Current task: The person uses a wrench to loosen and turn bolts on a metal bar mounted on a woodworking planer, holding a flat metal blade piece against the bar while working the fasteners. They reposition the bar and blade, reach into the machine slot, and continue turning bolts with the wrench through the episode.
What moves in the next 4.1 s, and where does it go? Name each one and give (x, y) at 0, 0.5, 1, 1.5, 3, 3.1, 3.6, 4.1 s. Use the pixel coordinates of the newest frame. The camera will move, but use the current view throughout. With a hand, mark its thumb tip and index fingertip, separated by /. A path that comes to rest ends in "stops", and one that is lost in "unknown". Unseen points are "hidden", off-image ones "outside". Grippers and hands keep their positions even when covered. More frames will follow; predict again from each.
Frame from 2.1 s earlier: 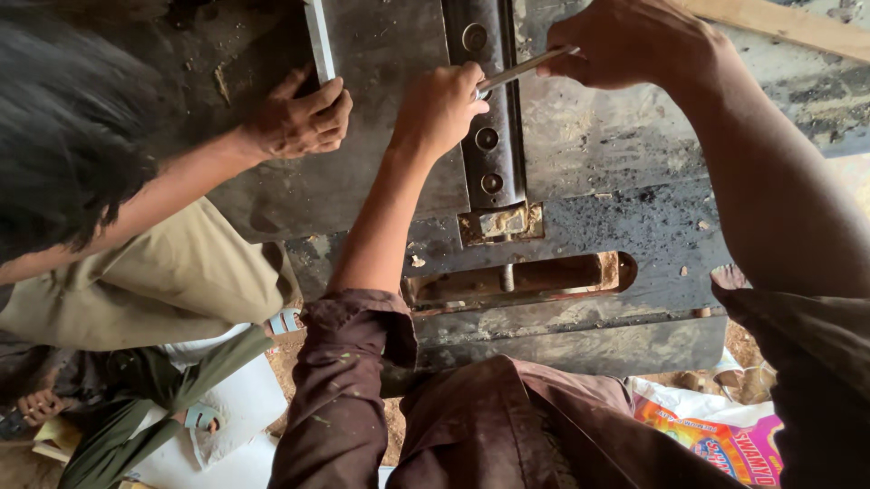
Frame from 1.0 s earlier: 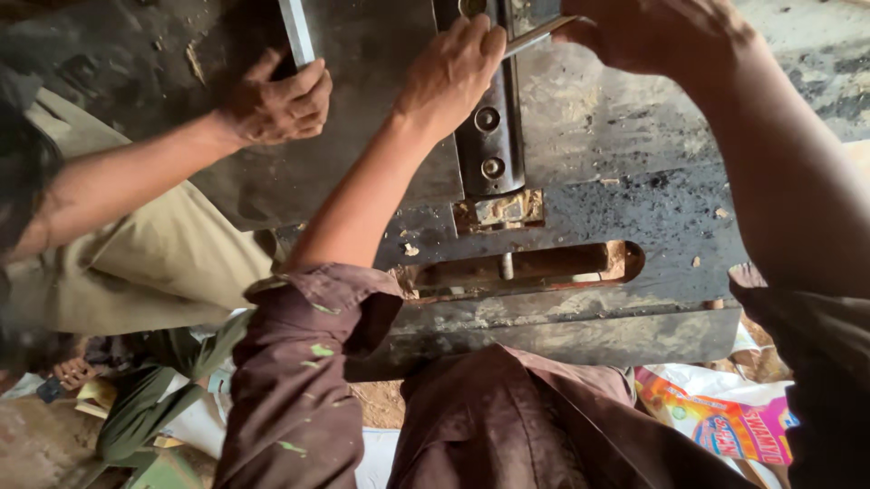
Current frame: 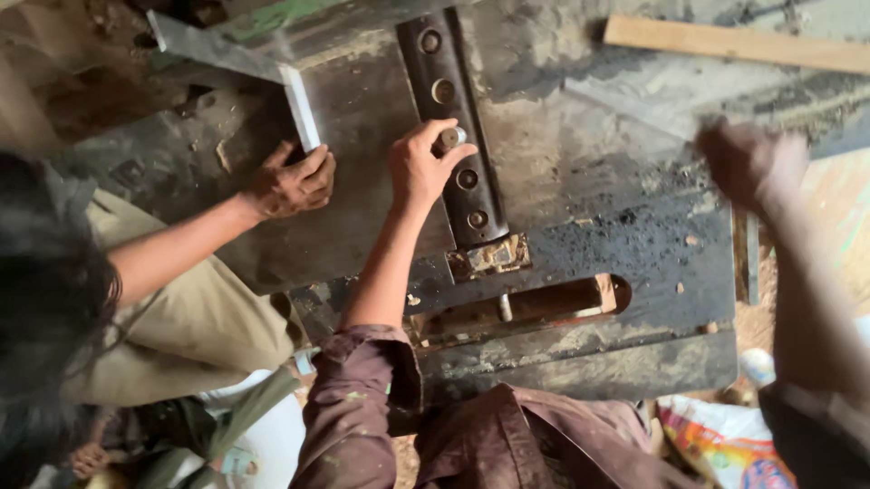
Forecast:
long steel wrench handle rod: (642, 115) (490, 140) (509, 120) (489, 123) (523, 95) (531, 100) (522, 93) (527, 81)
sliding wrench drive head: (449, 137) (460, 130) (473, 123) hidden (460, 143) (459, 142) (452, 141) (444, 140)
small chrome socket: (459, 136) (468, 131) (478, 126) hidden hidden hidden hidden (452, 142)
left hand: (473, 147)/(451, 122) (486, 141)/(465, 115) (490, 141)/(453, 114) (486, 153)/(416, 112) (471, 152)/(457, 121) (471, 150)/(458, 119) (464, 154)/(453, 124) (453, 147)/(445, 123)
right hand: (702, 143)/(703, 168) (535, 193)/(547, 201) (533, 179)/(545, 188) (529, 174)/(548, 181) (575, 70)/(569, 74) (578, 76)/(576, 76) (559, 74)/(567, 42) outside

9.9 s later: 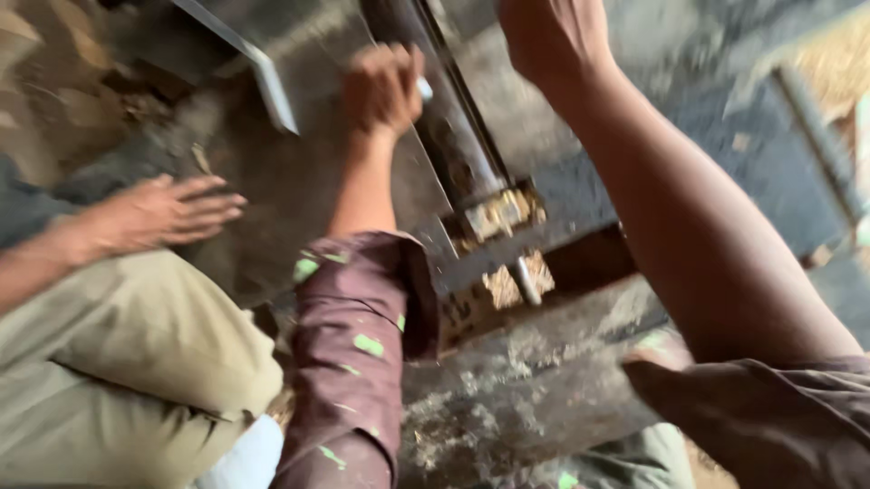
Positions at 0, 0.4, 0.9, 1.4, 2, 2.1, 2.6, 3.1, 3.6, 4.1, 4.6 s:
long steel wrench handle rod: hidden (478, 69) (471, 18) (471, 18) (471, 18) (471, 18) (471, 18) (493, 15) (456, 65) (457, 42) hidden
sliding wrench drive head: hidden (433, 91) (405, 60) (405, 60) (405, 60) (405, 60) (405, 60) hidden hidden hidden hidden
small chrome socket: (423, 90) (438, 100) hidden hidden hidden hidden hidden hidden hidden hidden hidden
dark cutter bar with bolts: (435, 95) (424, 74) stops
left hand: (418, 49)/(403, 72) (400, 181)/(381, 166) (425, 100)/(416, 77) (288, 78)/(268, 81) (571, 252)/(551, 151) (709, 376)/(812, 243) outside (496, 358)/(473, 328) (466, 357)/(449, 331) (470, 352)/(451, 317) (457, 299)/(438, 280)

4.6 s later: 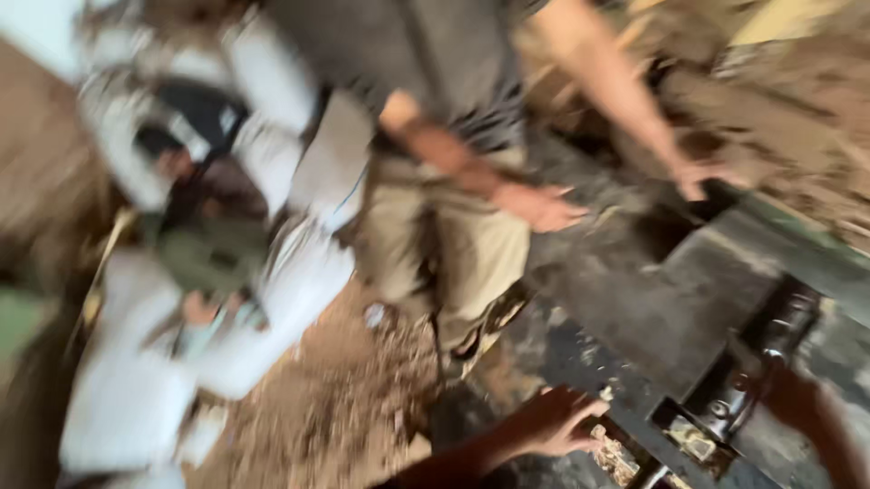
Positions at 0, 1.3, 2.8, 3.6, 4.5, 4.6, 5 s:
long steel wrench handle rod: hidden (632, 442) outside (769, 439) (821, 461) (838, 467) outside
sliding wrench drive head: hidden (623, 385) (594, 380) (623, 403) (616, 415) (621, 420) (677, 471)
left hand: (597, 437)/(594, 411) (621, 389)/(615, 401) (575, 382)/(562, 390) (606, 408)/(605, 404) (571, 410)/(565, 410) (573, 412)/(568, 412) (627, 447)/(621, 438)
right hand: (722, 378)/(750, 348) outside outside outside outside outside outside

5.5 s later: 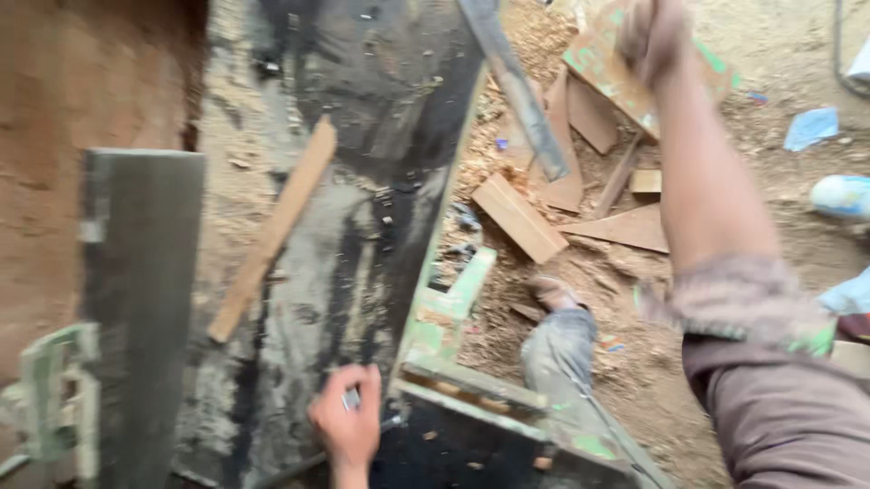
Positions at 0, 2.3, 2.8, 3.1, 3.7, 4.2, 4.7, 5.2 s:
sliding wrench drive head: (351, 398) hidden hidden hidden hidden hidden hidden outside

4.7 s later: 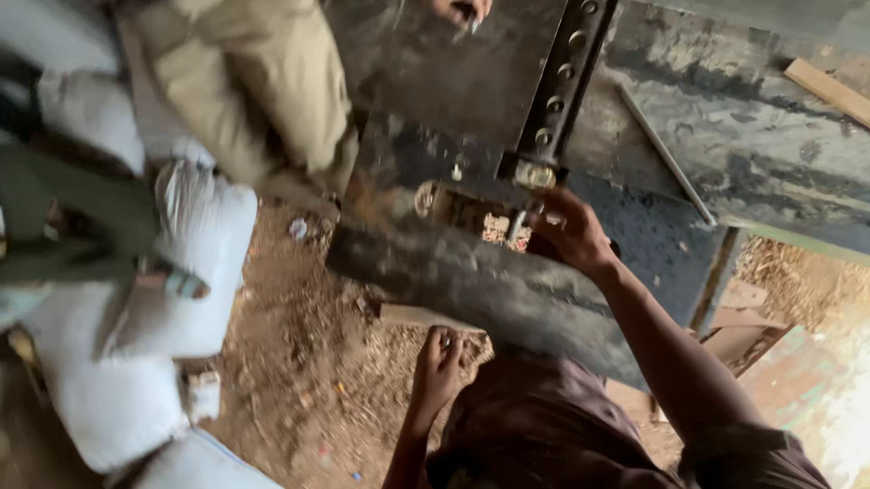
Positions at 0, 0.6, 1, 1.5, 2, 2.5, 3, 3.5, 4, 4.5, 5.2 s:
long steel wrench handle rod: (665, 152) (665, 152) (665, 152) (665, 152) (665, 152) (665, 152) (665, 152) (665, 152) (671, 145) (610, 123) (602, 113)
sliding wrench drive head: hidden (427, 286) (409, 254) (411, 264) (428, 292) (398, 275) (393, 295) (402, 290) (429, 255) (463, 246) (461, 241)
small chrome socket: hidden (559, 132) (568, 105) (568, 98) hidden hidden hidden hidden (570, 104) stops
left hand: (459, 338)/(461, 338) (441, 287)/(442, 290) (420, 259)/(421, 261) (422, 267)/(423, 269) (440, 293)/(443, 295) (412, 279)/(415, 275) (406, 298)/(410, 295) (416, 292)/(419, 287) (442, 258)/(444, 254) (479, 251)/(478, 247) (477, 247)/(477, 240)
right hand: (538, 221)/(535, 200) (586, 132)/(568, 128) (576, 109)/(594, 92) (562, 107)/(567, 95) (563, 114)/(552, 108) (562, 116)/(551, 103) (567, 111)/(559, 105) (560, 115)/(553, 96) (684, 182)/(703, 178) (627, 174)/(635, 180) (615, 159)/(623, 167)

